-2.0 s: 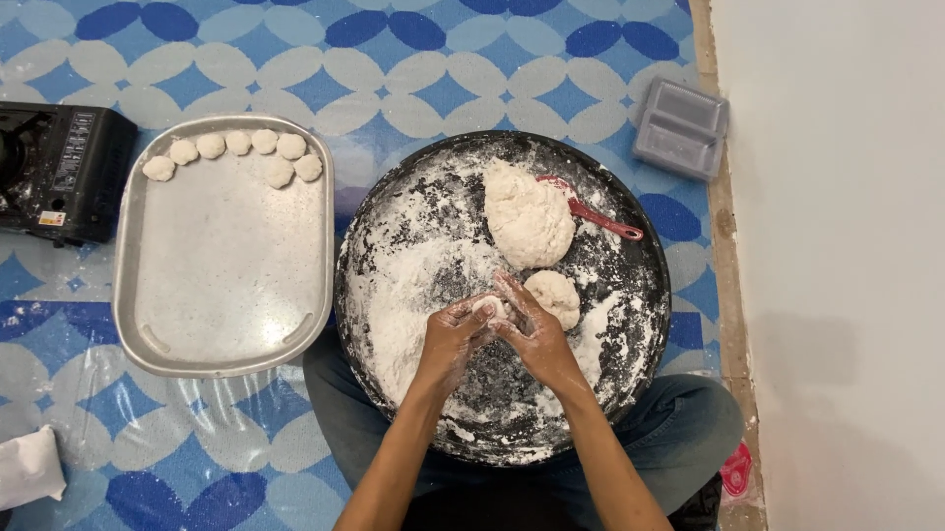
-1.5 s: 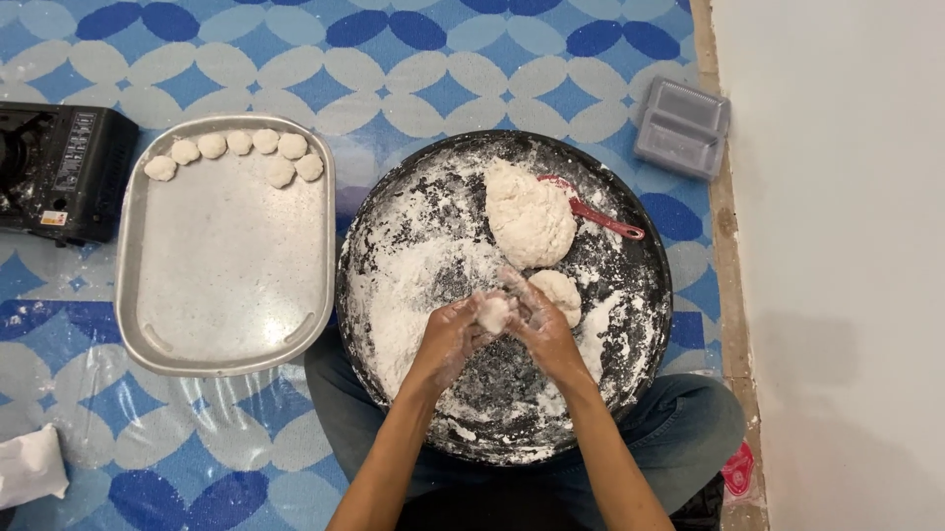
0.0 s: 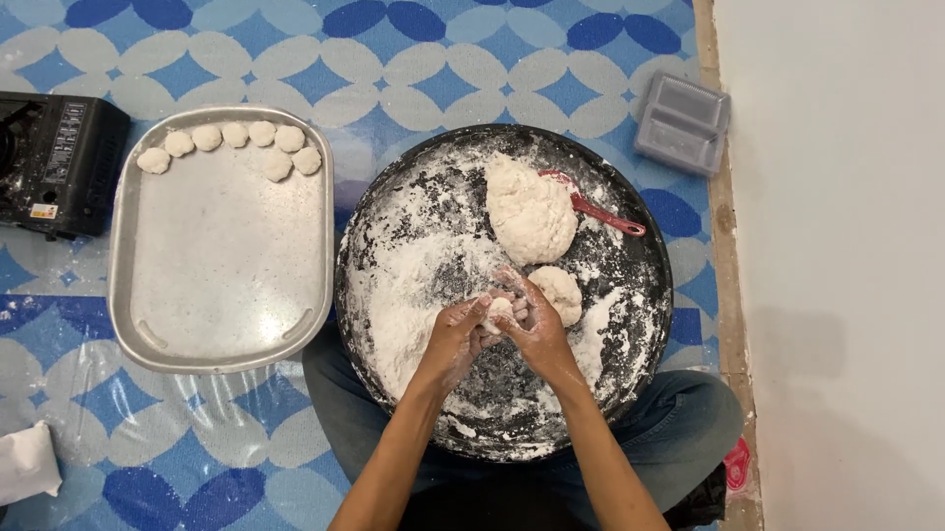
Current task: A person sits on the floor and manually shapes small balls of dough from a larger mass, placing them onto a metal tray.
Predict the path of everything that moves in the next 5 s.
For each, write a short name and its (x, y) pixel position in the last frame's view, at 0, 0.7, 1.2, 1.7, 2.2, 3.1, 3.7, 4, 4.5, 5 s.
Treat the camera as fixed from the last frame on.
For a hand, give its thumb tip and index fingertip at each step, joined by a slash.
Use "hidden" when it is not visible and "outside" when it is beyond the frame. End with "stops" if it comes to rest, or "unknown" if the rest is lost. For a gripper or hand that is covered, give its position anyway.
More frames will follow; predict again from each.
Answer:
small dough ball: (499, 311) (497, 304) (493, 308) (489, 312) (492, 321) (514, 321) (471, 312) stops
left hand: (481, 300)/(495, 300) (477, 302)/(488, 295) (484, 303)/(489, 297) (480, 304)/(484, 299) (494, 307)/(491, 300) (517, 339)/(506, 294) (464, 295)/(468, 287) (427, 287)/(466, 285) (471, 302)/(472, 287) (472, 299)/(471, 287)
right hand: (492, 323)/(511, 271) (502, 325)/(509, 284) (491, 325)/(492, 287) (481, 324)/(486, 279) (524, 308)/(522, 283) (551, 286)/(520, 270) (553, 292)/(527, 285) (546, 283)/(543, 322) (523, 297)/(511, 295) (531, 302)/(523, 309)

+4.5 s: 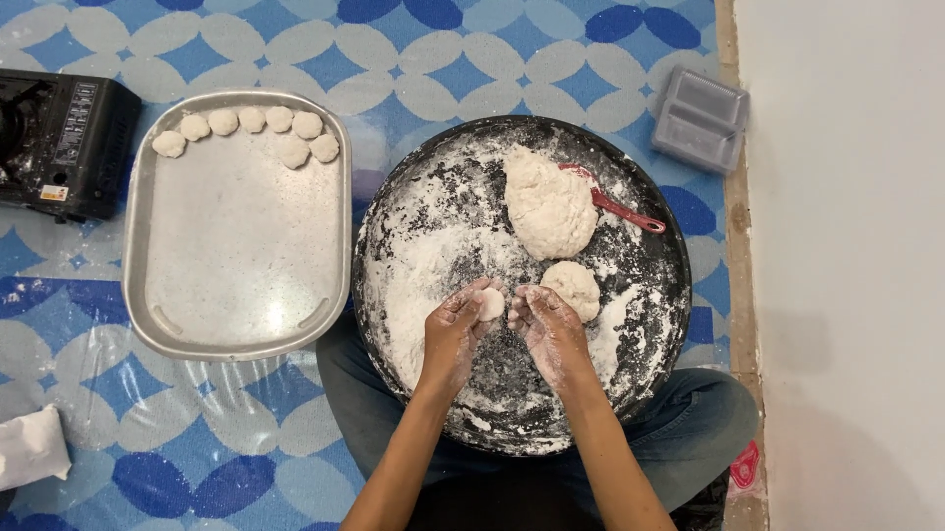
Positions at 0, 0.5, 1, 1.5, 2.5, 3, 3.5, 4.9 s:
small dough ball: (489, 304) (486, 303) (479, 302) (474, 305) (479, 309) (473, 308) (467, 306) (449, 295)
left hand: (481, 298)/(482, 282) (482, 295)/(480, 282) (485, 302)/(475, 285) (466, 290)/(471, 277) (470, 293)/(476, 280) (473, 300)/(475, 284) (465, 296)/(468, 284) (458, 293)/(454, 273)
right hand: (534, 292)/(521, 291) (541, 298)/(533, 304) (509, 305)/(516, 287) (493, 310)/(501, 287) (515, 298)/(511, 289) (536, 313)/(520, 327) (502, 312)/(504, 311) (498, 308)/(510, 291)

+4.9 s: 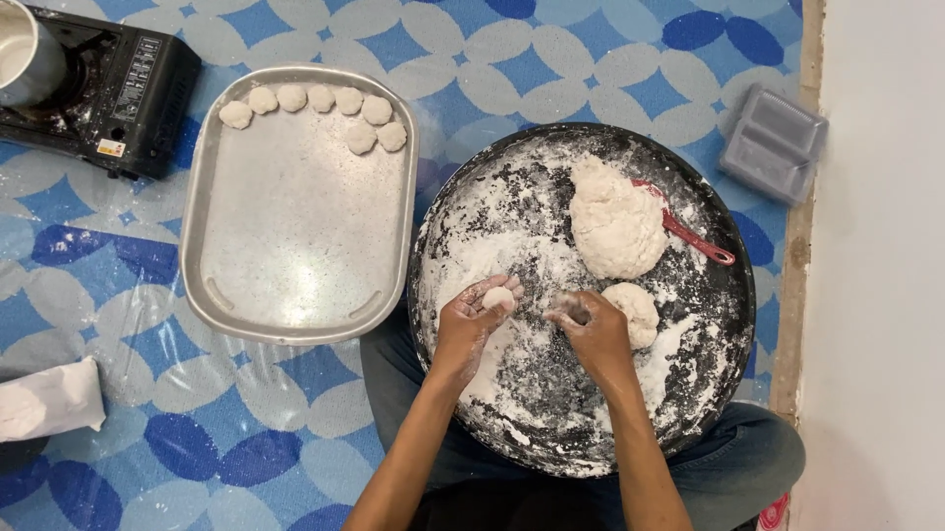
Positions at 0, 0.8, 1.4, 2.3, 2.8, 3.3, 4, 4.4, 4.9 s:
small dough ball: (499, 301) (343, 183) (335, 142) stops
left hand: (506, 299)/(503, 277) (355, 182)/(351, 169) (341, 157)/(323, 122) (374, 162)/(363, 130) (362, 159)/(364, 134) (373, 155)/(379, 127) (386, 151)/(378, 116) (338, 168)/(319, 128) (329, 172)/(298, 125)
right hand: (544, 319)/(557, 302) (567, 318)/(566, 295) (562, 314)/(565, 300) (563, 316)/(565, 301) (573, 319)/(574, 303) (577, 333)/(589, 315) (573, 331)/(580, 317) (570, 331)/(576, 316) (607, 334)/(608, 319)

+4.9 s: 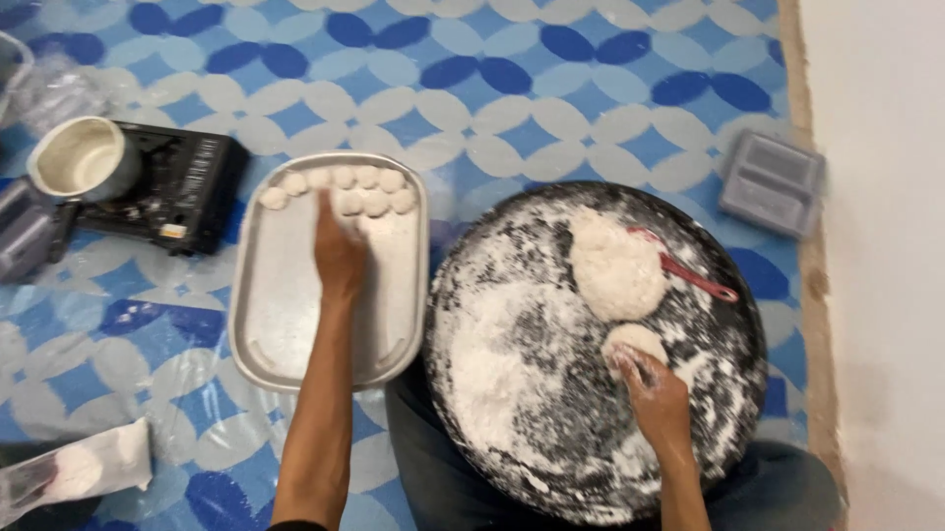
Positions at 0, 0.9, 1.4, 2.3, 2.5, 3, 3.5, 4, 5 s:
medium round dough lump: (635, 354) (636, 356) (635, 359) (652, 357) (651, 356) (659, 361) stops
left hand: (351, 228)/(324, 190) (572, 350)/(574, 350) (555, 332)/(567, 353) (575, 356)/(574, 346) (579, 357)/(573, 350) (579, 336)/(592, 313) (534, 366)/(543, 303) (567, 336)/(566, 281) (553, 346)/(559, 280)
right hand: (621, 367)/(621, 352) (612, 394)/(631, 346) (643, 373)/(655, 347) (636, 382)/(642, 356) (629, 377)/(632, 351) (599, 364)/(596, 326) (599, 334)/(598, 281) (637, 293)/(614, 262) (623, 318)/(637, 256)

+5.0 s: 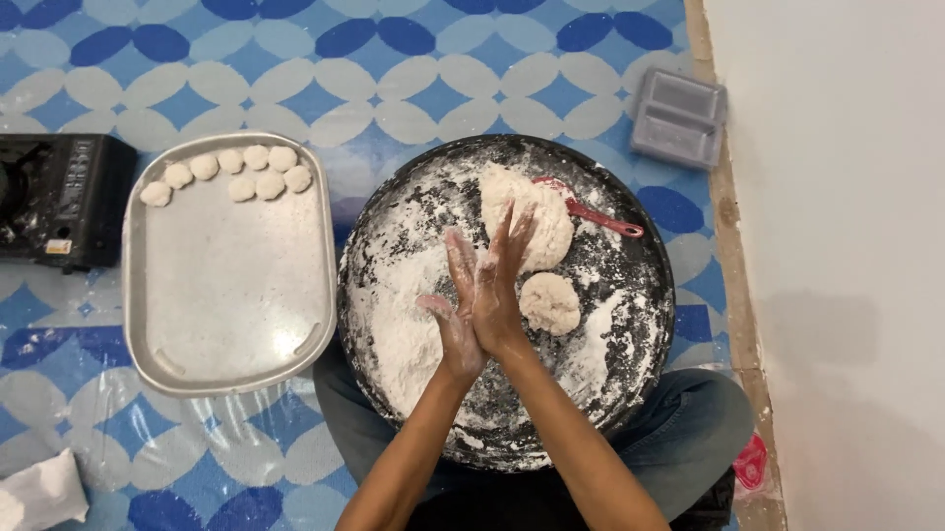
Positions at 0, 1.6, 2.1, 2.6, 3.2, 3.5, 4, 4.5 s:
left hand: (435, 307)/(442, 243) (527, 286)/(480, 235) (449, 283)/(435, 235) (392, 248)/(429, 195) (462, 274)/(467, 265) (465, 286)/(471, 267) (462, 308)/(482, 279) (408, 283)/(468, 263)
right hand: (482, 266)/(501, 206) (507, 298)/(518, 241) (480, 316)/(506, 251) (464, 297)/(466, 246) (517, 279)/(499, 281) (518, 295)/(492, 278) (485, 312)/(475, 290) (456, 345)/(468, 296)

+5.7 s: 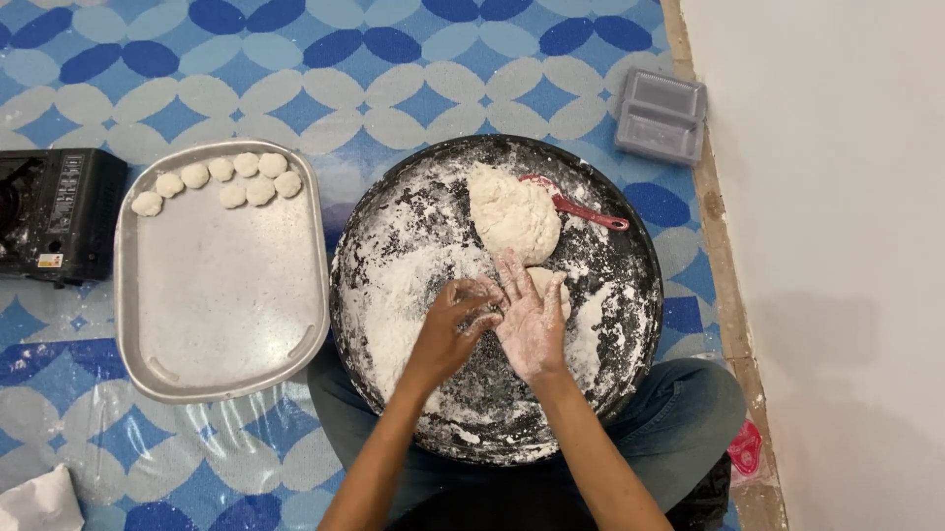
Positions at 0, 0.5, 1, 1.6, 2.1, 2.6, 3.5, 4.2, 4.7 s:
medium round dough lump: (542, 295) (542, 295) (542, 295) (542, 295) (542, 295) (542, 295) (540, 297) (522, 299) (527, 310)
left hand: (494, 319)/(496, 299) (488, 331)/(494, 323) (498, 323)/(499, 317) (484, 299)/(490, 304) (482, 309)/(482, 306) (456, 307)/(482, 304) (488, 303)/(487, 301) (476, 293)/(489, 294) (528, 333)/(519, 277)
right hand: (567, 273)/(512, 250) (573, 267)/(516, 249) (580, 273)/(526, 248) (550, 276)/(515, 236) (462, 318)/(483, 249) (447, 326)/(458, 252) (534, 314)/(556, 265) (513, 333)/(532, 278) (537, 305)/(549, 268)

